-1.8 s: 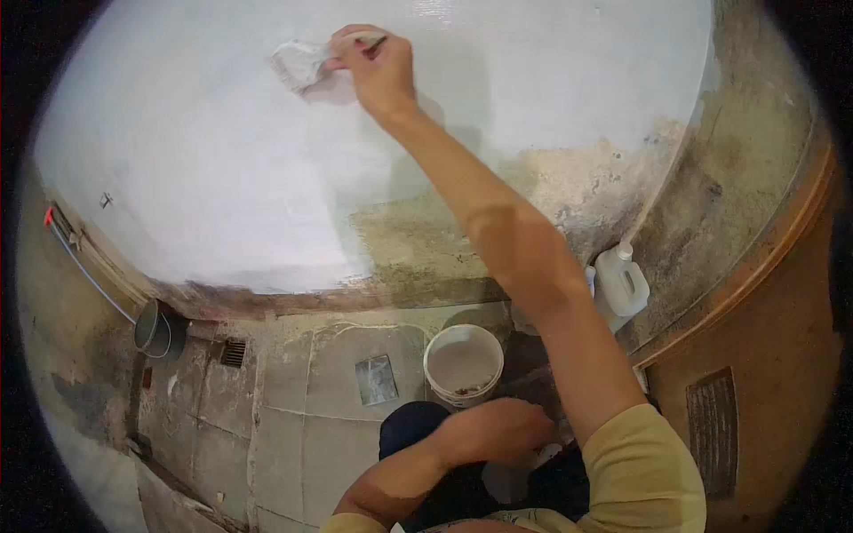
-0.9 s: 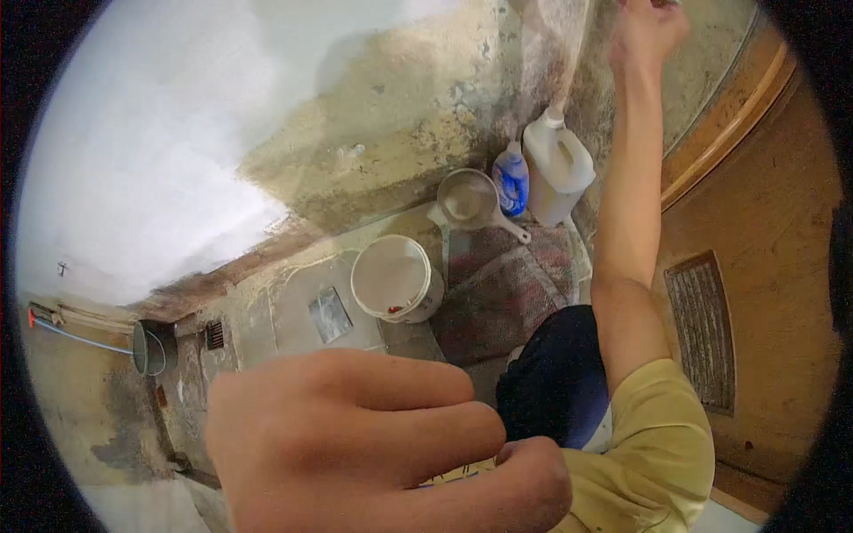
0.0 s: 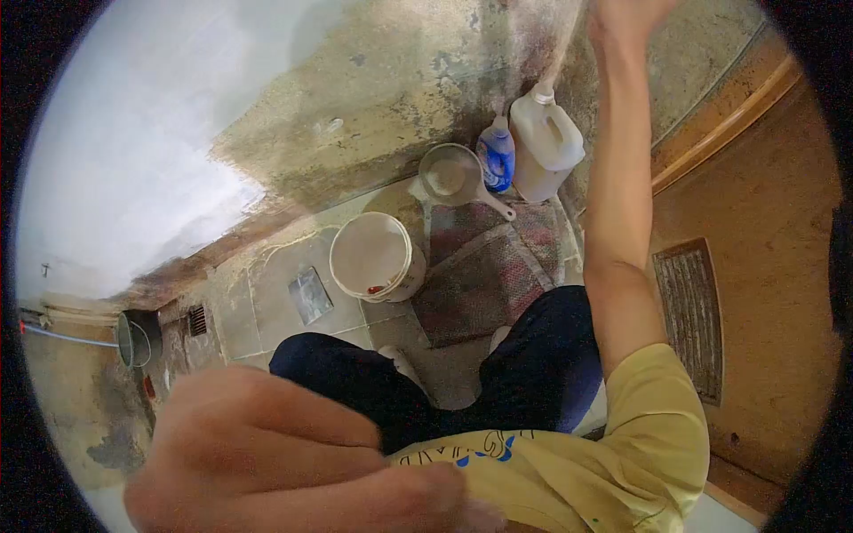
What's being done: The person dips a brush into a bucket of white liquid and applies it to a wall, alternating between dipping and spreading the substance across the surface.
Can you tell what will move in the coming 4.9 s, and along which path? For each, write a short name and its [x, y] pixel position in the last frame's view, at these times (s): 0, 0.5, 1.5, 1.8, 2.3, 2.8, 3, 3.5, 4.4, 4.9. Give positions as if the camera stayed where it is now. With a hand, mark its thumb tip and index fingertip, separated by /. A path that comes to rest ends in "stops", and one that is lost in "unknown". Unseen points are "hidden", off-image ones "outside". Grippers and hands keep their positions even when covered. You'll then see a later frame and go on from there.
wide paintbrush: outside outside [340, 175] [341, 192] [338, 203] [340, 208] [341, 208] [341, 212] [346, 202] [345, 205]
left hand: [413, 522]/[411, 476] [406, 284]/[379, 191] [522, 440]/[476, 438] [530, 459]/[494, 457] [519, 476]/[491, 469] [523, 476]/[499, 468] [520, 481]/[498, 469] [527, 480]/[510, 465] [439, 431]/[511, 406] [449, 370]/[456, 356]
right hand: outside outside [358, 186]/[378, 173] [360, 198]/[374, 189] [358, 207]/[375, 198] [352, 213]/[369, 205] [354, 213]/[370, 204] [357, 214]/[375, 205] [347, 204]/[352, 195] [348, 211]/[344, 202]

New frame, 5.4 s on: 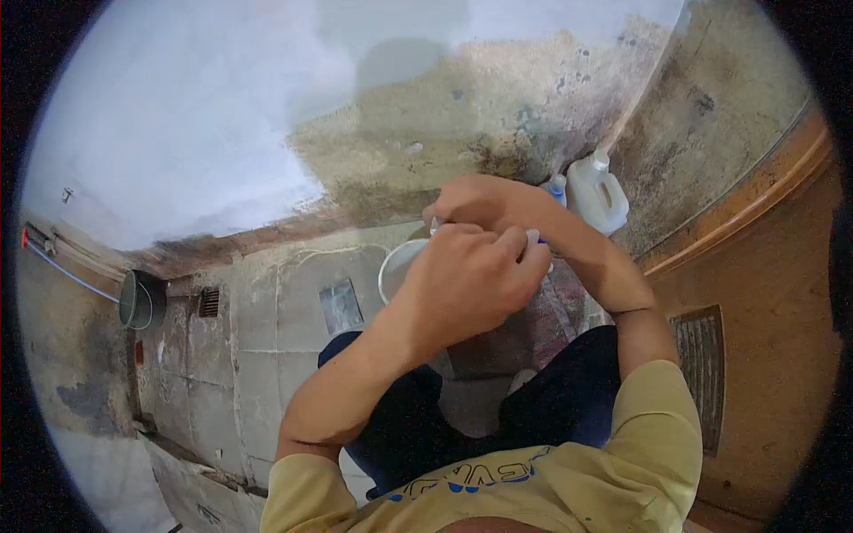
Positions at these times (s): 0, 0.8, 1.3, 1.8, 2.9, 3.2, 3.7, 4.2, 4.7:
wide paintbrush: [435, 225] [410, 215] [415, 273] [418, 274] [434, 204] [428, 201] [431, 207] [430, 207] [434, 173]
left hand: [516, 267]/[524, 252] [529, 288]/[527, 282] [510, 382]/[510, 376] [509, 397]/[512, 387] [579, 373]/[584, 367] outside/[411, 445] [347, 468]/[385, 487] [307, 415]/[319, 430] [313, 377]/[407, 488]
right hand: [452, 234]/[444, 226] [423, 224]/[414, 211] [415, 274]/[417, 266] [420, 276]/[416, 274] [460, 165]/[454, 171] [454, 161]/[447, 169] [453, 167]/[448, 175] [451, 170]/[445, 177] [469, 144]/[462, 151]

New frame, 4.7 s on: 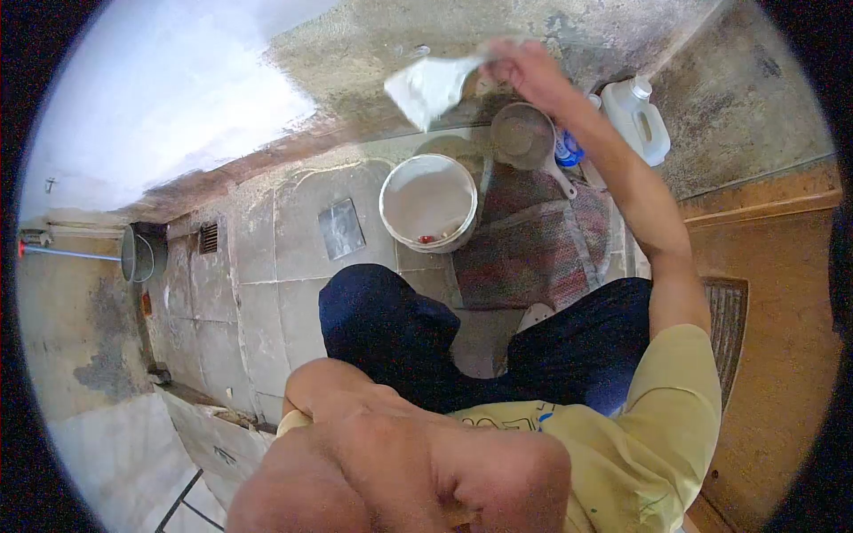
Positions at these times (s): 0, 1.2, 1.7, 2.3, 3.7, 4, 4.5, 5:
wide paintbrush: [444, 79] [650, 13] outside hidden hidden hidden hidden hidden
left hand: [224, 477]/outside outside outside/[203, 504] outside/[246, 438] [369, 520]/[340, 413] [372, 520]/[343, 412] [376, 527]/[343, 434] [392, 517]/[356, 408]
right hand: [488, 47]/[479, 54] outside outside unknown

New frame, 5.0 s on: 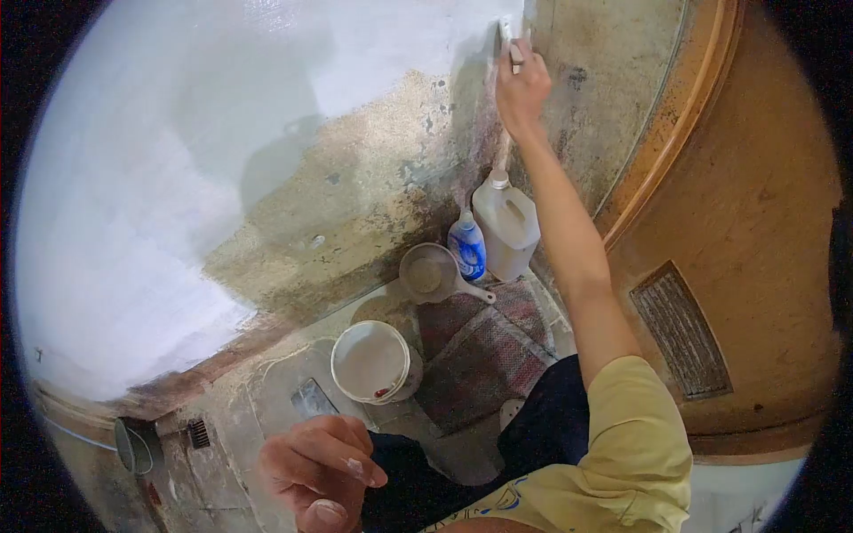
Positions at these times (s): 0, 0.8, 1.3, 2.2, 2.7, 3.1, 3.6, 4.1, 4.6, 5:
wide paintbrush: [510, 40] [364, 66] [473, 24] [371, 360] [350, 330] [364, 189] [545, 38] [518, 49] [401, 75] [513, 30]
left hand: [320, 512]/[304, 474] [353, 510]/[322, 476] [364, 502]/[333, 473] [492, 464]/[487, 459] [480, 469]/[476, 466] [487, 471]/[480, 459] [485, 458]/[479, 447] [474, 459]/[478, 436] [474, 460]/[477, 432] [473, 462]/[474, 444]
right hand: [505, 45]/[511, 42] [379, 65]/[382, 60] [534, 21]/[525, 20] [370, 362]/[373, 356] [351, 312]/[356, 316] [410, 146]/[398, 155] [557, 49]/[557, 44] [510, 55]/[522, 44] [403, 104]/[410, 78] [501, 31]/[510, 22]

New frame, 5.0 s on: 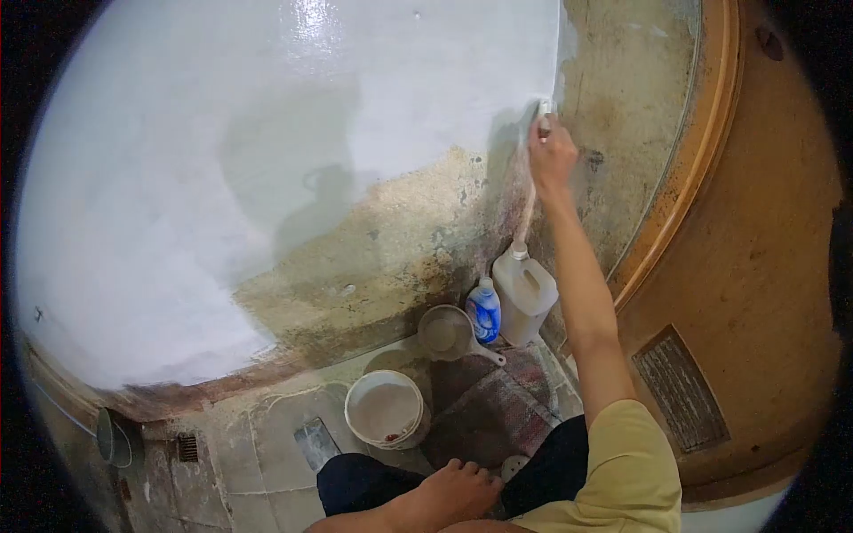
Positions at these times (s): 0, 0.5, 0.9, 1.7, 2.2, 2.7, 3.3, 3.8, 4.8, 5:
wide paintbrush: [545, 117] [204, 233] [448, 95] [314, 167] [498, 183] [391, 356] [380, 406] [398, 402] [360, 396] [299, 308]
left hand: [483, 498]/[485, 482] [488, 491]/[490, 474] [471, 505]/[475, 481] [486, 501]/[494, 474] [458, 422]/[437, 409] [384, 364]/[365, 359] [381, 405]/[376, 402] [396, 405]/[389, 400] [345, 400]/[349, 398] [281, 326]/[290, 324]
right hand: [535, 118]/[543, 110] [212, 250]/[208, 224] [499, 91]/[489, 90] [347, 141]/[336, 138] [518, 149]/[514, 153] [373, 345]/[376, 327] [394, 302]/[404, 281] [419, 282]/[430, 268] [414, 285]/[420, 274] [415, 271]/[424, 261]

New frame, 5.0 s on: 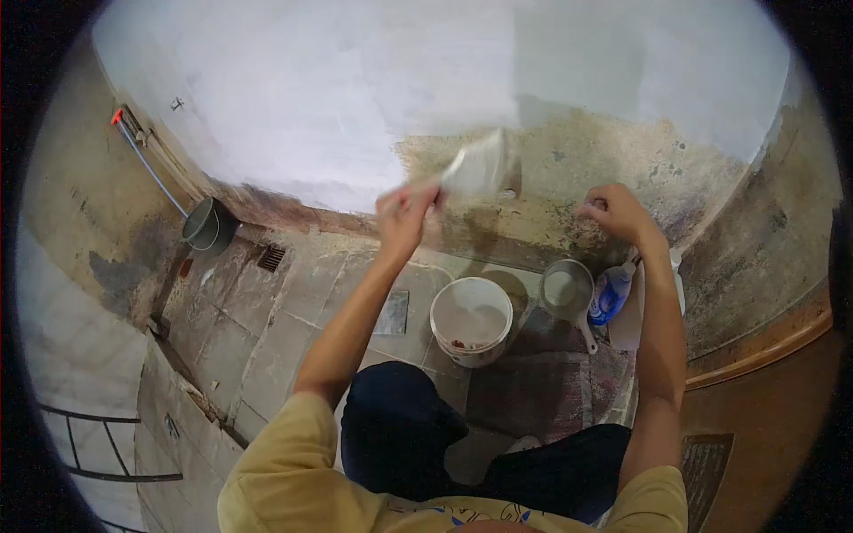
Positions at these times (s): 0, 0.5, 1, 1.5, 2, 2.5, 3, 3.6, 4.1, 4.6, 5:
wide paintbrush: [457, 176] [337, 131] [482, 132] [456, 133] [341, 142] [495, 91] [402, 124] [308, 147] [572, 97] [571, 106] [307, 119]
left hand: [431, 182]/[440, 186] [338, 134]/[341, 129] [486, 131]/[488, 120] [463, 146]/[462, 140] [345, 145]/[348, 137] [493, 98]/[495, 94] [410, 127]/[411, 124] [302, 148]/[303, 143] [584, 116]/[578, 112] [570, 113]/[573, 108] [298, 120]/[303, 119]
right hand: [580, 209]/[592, 207] [596, 202]/[604, 201] [662, 135]/[661, 141] [664, 122]/[662, 128] [683, 126]/[682, 133] [693, 128]/[690, 132] [692, 125]/[690, 131] [723, 136]/[719, 141] [805, 146]/[797, 138] unknown

